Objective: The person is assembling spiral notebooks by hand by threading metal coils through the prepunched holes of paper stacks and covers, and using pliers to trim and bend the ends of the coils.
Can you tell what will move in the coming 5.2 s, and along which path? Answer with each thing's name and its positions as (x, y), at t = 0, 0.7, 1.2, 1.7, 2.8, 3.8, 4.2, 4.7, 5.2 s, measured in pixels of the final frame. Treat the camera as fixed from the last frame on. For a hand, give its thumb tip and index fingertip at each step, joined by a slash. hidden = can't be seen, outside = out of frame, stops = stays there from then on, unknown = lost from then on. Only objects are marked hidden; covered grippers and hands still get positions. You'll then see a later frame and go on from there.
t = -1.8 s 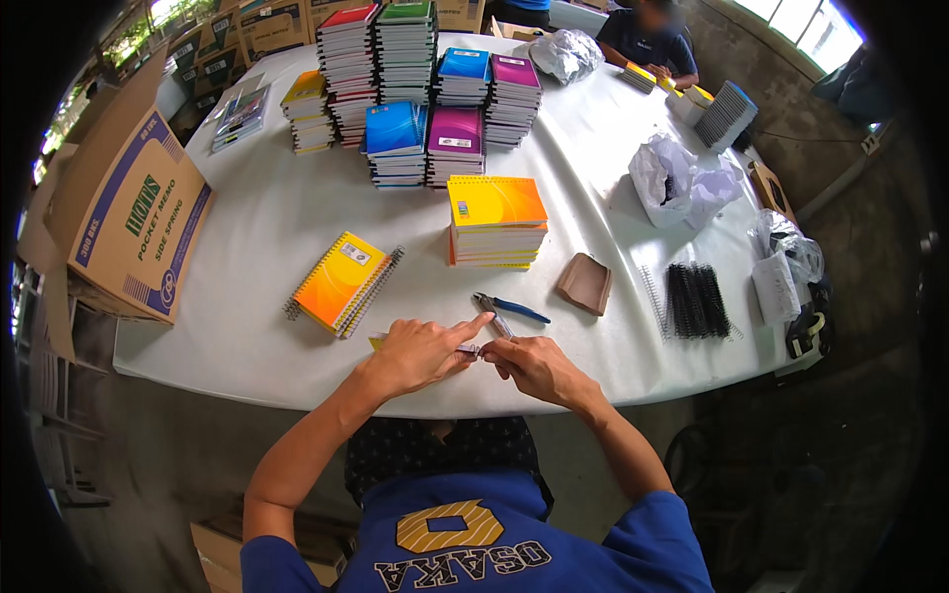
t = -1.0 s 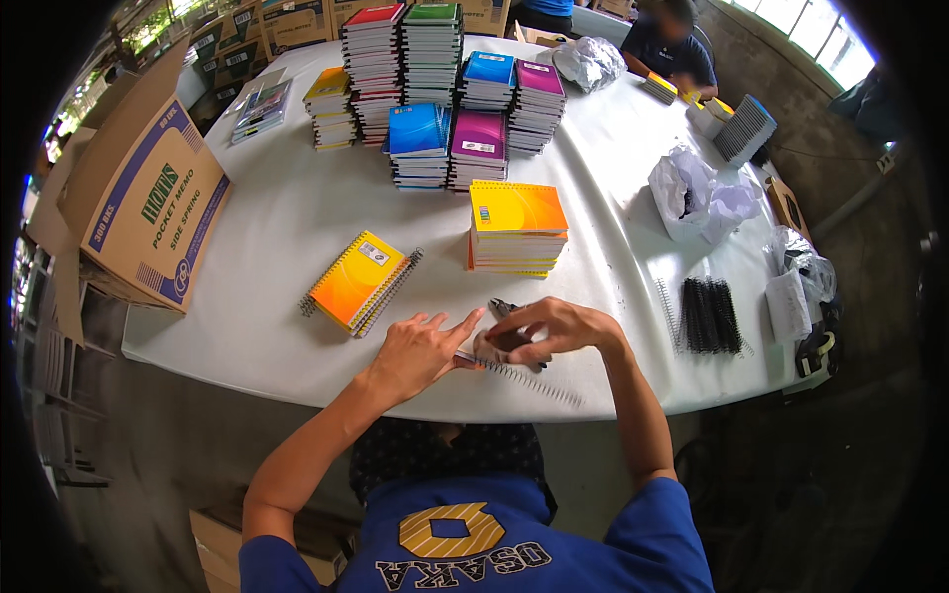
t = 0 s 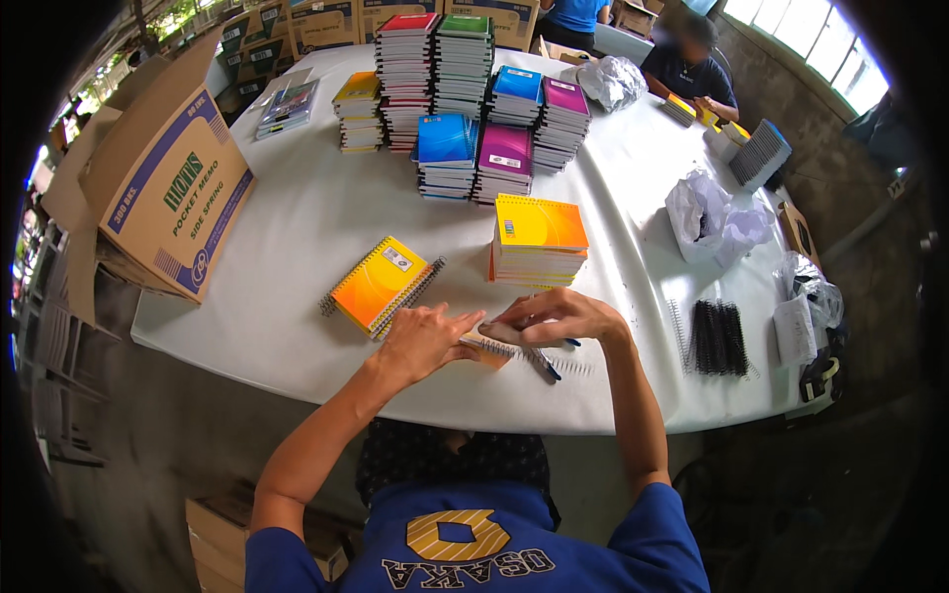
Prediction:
yellow-orange notebook: (474, 351) (483, 344) (482, 344) (478, 341) (483, 337) (482, 316) (449, 284) (386, 279) (381, 280)
brown rubbing pad: (512, 334) (530, 332) (514, 331) (512, 313) (620, 307) stops
blue-handled pliers: (541, 353) (541, 353) (541, 353) (541, 353) (541, 353) (481, 363) (501, 354) (546, 334) (546, 334)
metal spiral coil: (534, 357) (539, 349) (522, 355) (482, 335) (483, 326) (484, 314) (460, 293) hidden hidden
left hand: (478, 358)/(484, 311) (465, 357)/(480, 326) (476, 350)/(492, 280) (469, 339)/(448, 259) (467, 336)/(480, 308) (468, 344)/(465, 300) (446, 315)/(446, 270) (383, 348)/(393, 289) (473, 287)/(451, 222)
right hand: (523, 343)/(500, 326) (530, 339)/(509, 323) (520, 334)/(501, 320) (511, 322)/(498, 311) (553, 345)/(562, 312) (480, 383)/(479, 350) (509, 359)/(497, 343) (572, 218)/(587, 219) (580, 216)/(583, 228)

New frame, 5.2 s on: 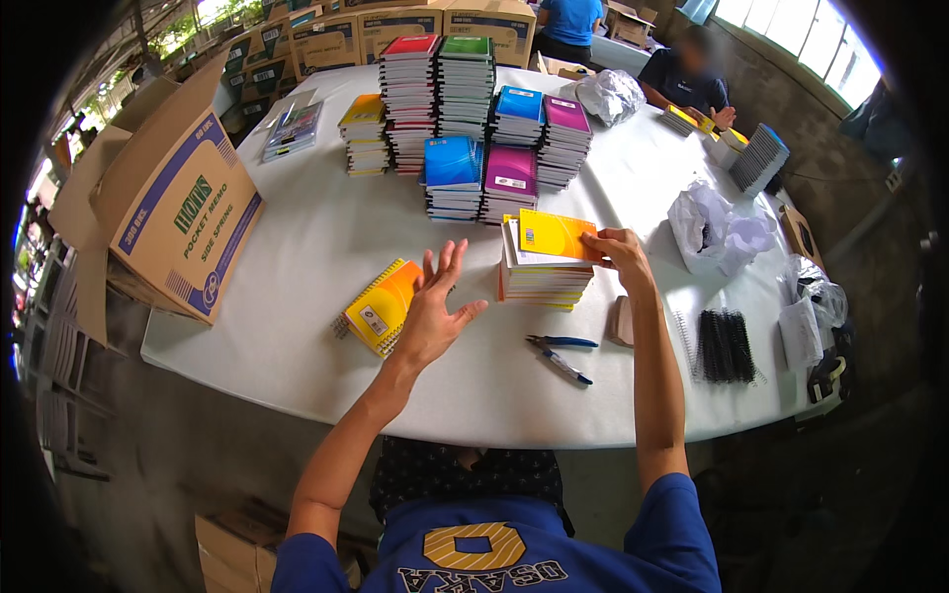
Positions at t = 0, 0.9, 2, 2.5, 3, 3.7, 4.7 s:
yellow-orange notebook: (558, 237) (575, 243) (580, 249) (581, 298) (505, 385) stops
metal spiral coil: hidden hidden hidden hidden hidden (671, 334) (563, 384)
left hand: (486, 307)/(463, 244) (514, 271)/(518, 231) (516, 263)/(506, 217) (534, 327)/(507, 247) (471, 391)/(453, 325) (515, 393)/(529, 348) (521, 391)/(536, 347)
right hand: (589, 233)/(592, 245) (595, 242)/(598, 246) (597, 245)/(605, 240) (598, 302)/(610, 291) (510, 393)/(531, 376) (641, 339)/(639, 322) (551, 386)/(544, 375)

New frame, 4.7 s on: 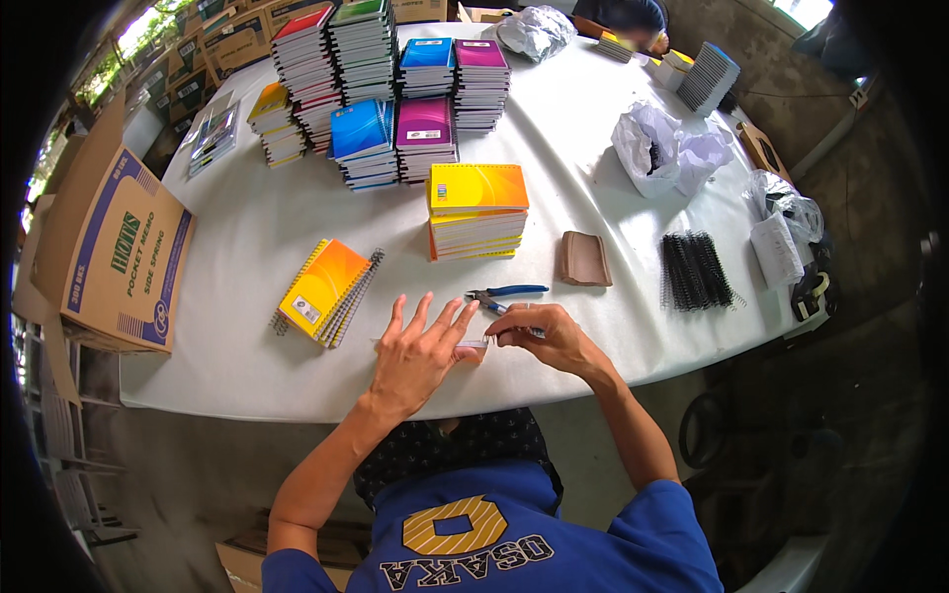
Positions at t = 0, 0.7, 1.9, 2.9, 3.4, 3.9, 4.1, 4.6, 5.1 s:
yellow-orange notebook: (442, 348) (436, 347) (423, 378) (429, 339) (432, 338) (420, 350) (421, 350) (431, 349) (423, 341)
green notebook cover: hidden hidden (419, 370) (448, 343) (461, 330) (527, 302) (536, 300) (602, 201) (593, 198)
metal spiral coil: (512, 338) (512, 384) (542, 362) (534, 319) (508, 326) (575, 282) (595, 269) (631, 244) (526, 333)
left hand: (469, 353)/(474, 304) (468, 348)/(476, 298) (449, 375)/(471, 329) (452, 342)/(459, 290) (447, 343)/(456, 276) (443, 351)/(447, 292) (440, 355)/(450, 300) (449, 357)/(457, 309) (455, 348)/(459, 296)
right hand: (499, 343)/(489, 332) (494, 391)/(478, 331) (512, 387)/(492, 379) (492, 332)/(492, 318) (473, 337)/(481, 325) (571, 332)/(564, 329) (583, 327)/(573, 325) (631, 200)/(638, 211) (491, 332)/(480, 319)

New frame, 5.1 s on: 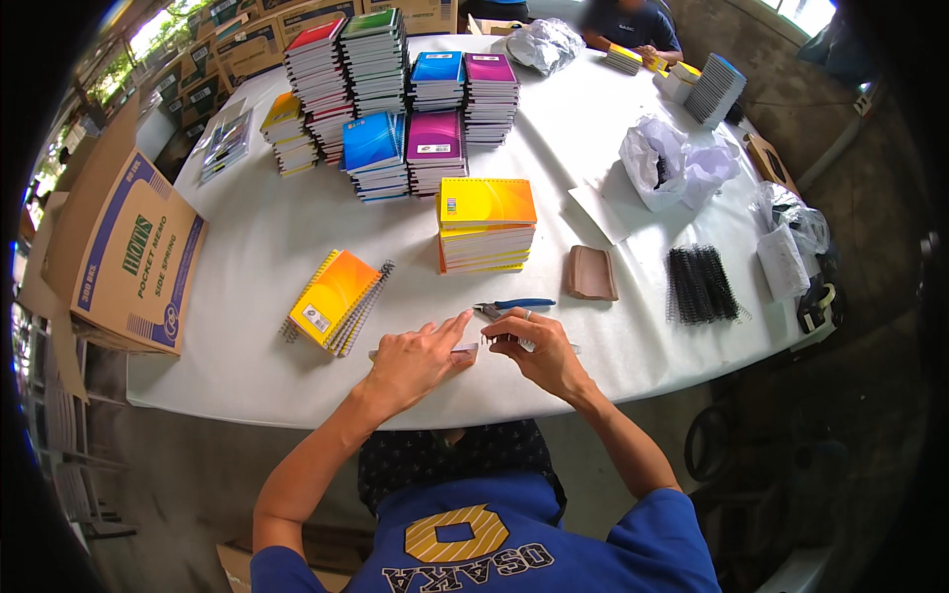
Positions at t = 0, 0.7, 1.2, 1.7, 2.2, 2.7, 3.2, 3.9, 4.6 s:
yellow-orange notebook: (430, 353) (429, 353) (435, 376) (433, 360) (441, 351) (436, 346) (448, 347) (450, 340) (428, 323)
brown rubbing pad: (592, 273) (592, 273) (588, 271) (488, 341) (487, 333) (468, 322) (457, 314) (580, 279) (579, 289)
metal spiral coil: (531, 345) (502, 346) (512, 374) (524, 367) (509, 347) (484, 346) (464, 342) (451, 329) (423, 310)
left hand: (461, 360)/(465, 309) (469, 356)/(467, 303) (476, 390)/(488, 356) (450, 372)/(451, 301) (447, 358)/(449, 291) (431, 345)/(381, 272) (434, 347)/(391, 278) (423, 347)/(432, 302) (414, 333)/(413, 300)
right hand: (496, 345)/(486, 331) (492, 357)/(488, 345) (585, 311)/(574, 279) (510, 353)/(484, 339) (502, 338)/(475, 322) (485, 330)/(473, 318) (479, 324)/(457, 315) (575, 302)/(580, 285) (521, 316)/(515, 287)

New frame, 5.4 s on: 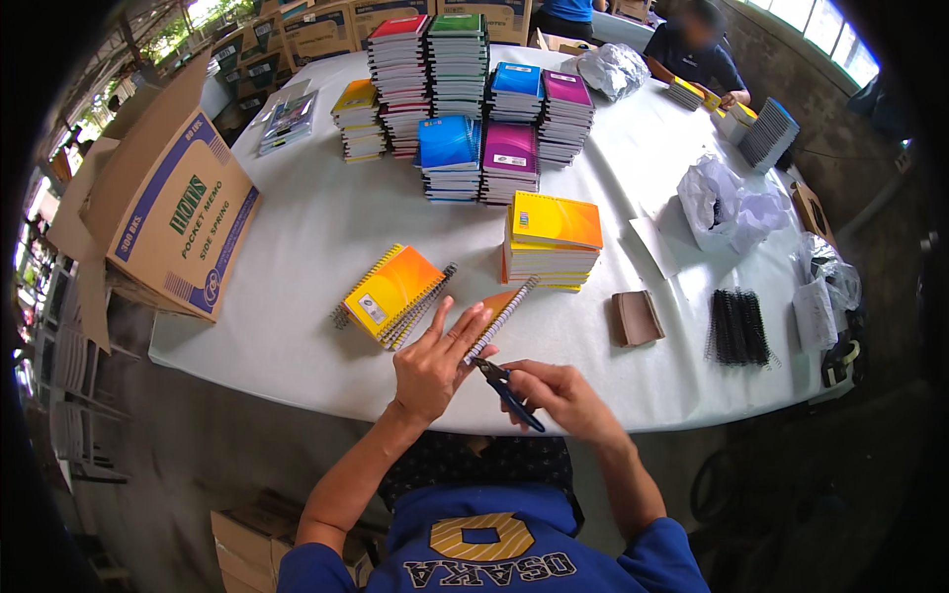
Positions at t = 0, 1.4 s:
yellow-orange notebook: (494, 319) (399, 285)
blue-handled pliers: (506, 391) (566, 332)
metal spiral coil: (501, 320) (376, 267)
left hand: (483, 345)/(484, 308) (389, 277)/(406, 231)
right hand: (508, 397)/(490, 377) (594, 223)/(607, 230)

